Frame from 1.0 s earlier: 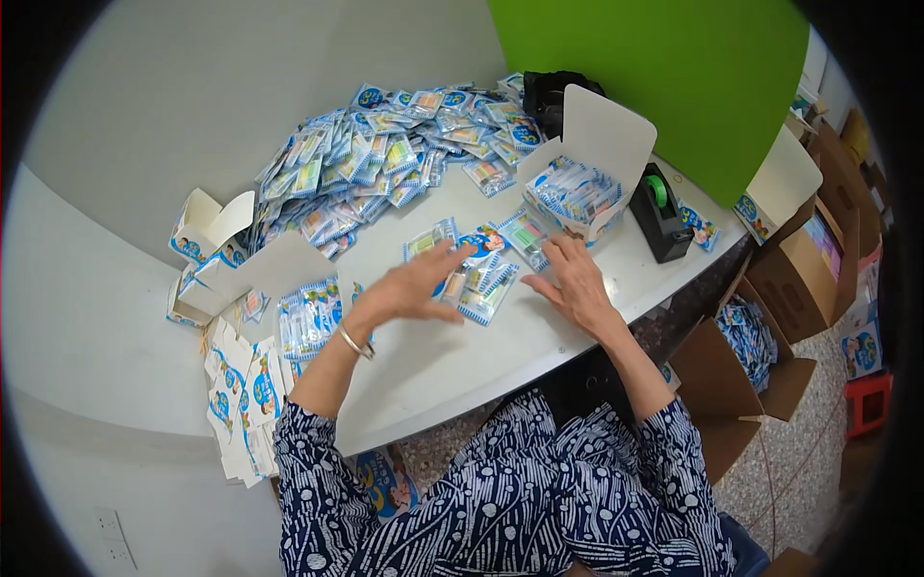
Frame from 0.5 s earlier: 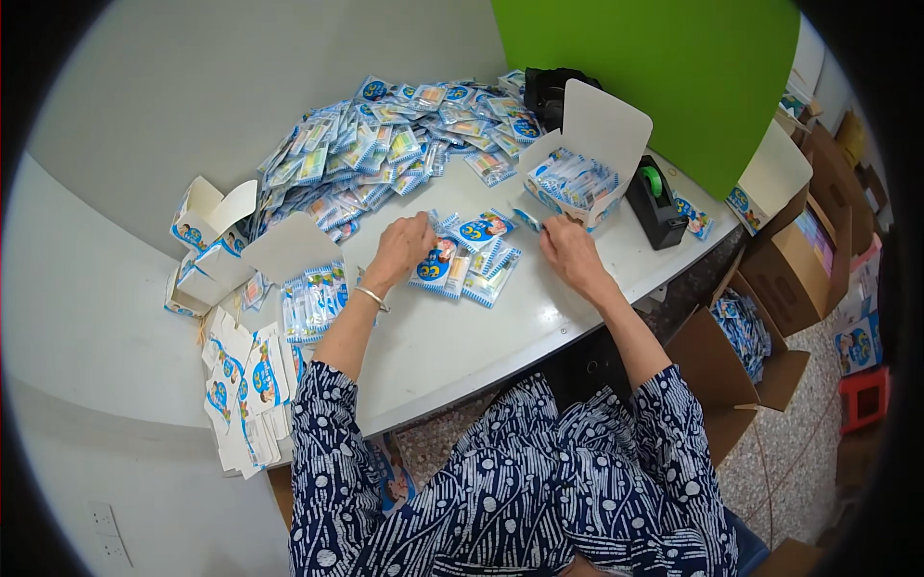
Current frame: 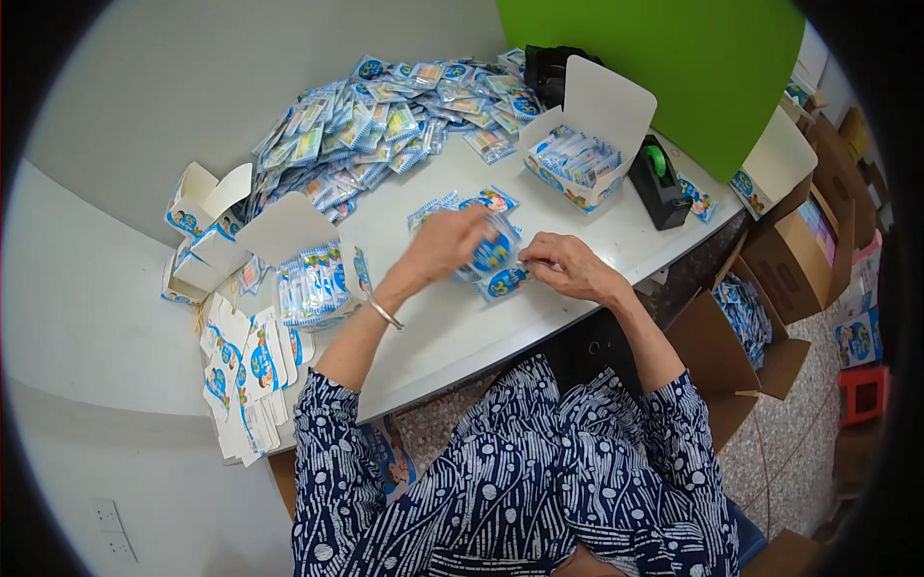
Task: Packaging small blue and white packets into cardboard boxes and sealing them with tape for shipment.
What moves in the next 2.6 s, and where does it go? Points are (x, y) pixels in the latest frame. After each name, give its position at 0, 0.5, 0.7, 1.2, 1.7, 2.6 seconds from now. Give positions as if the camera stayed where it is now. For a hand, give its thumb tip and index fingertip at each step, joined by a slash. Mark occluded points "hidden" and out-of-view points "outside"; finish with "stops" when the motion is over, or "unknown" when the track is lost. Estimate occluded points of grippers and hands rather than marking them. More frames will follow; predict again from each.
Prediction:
small stack of blue and white packets: (502, 281) (511, 289) (508, 288) (503, 305) (514, 315) (491, 319)
blue and white packet: (435, 244) (435, 244) (435, 244) (435, 244) (435, 244) (419, 260)
left hand: (478, 217)/(480, 208) (510, 268)/(513, 246) (495, 253)/(503, 241) (474, 292)/(477, 286) (485, 304)/(489, 283) (400, 269)/(398, 255)
right hand: (536, 269)/(527, 262) (535, 300)/(535, 269) (534, 305)/(536, 279) (532, 306)/(536, 295) (533, 313)/(524, 291) (518, 320)/(515, 300)

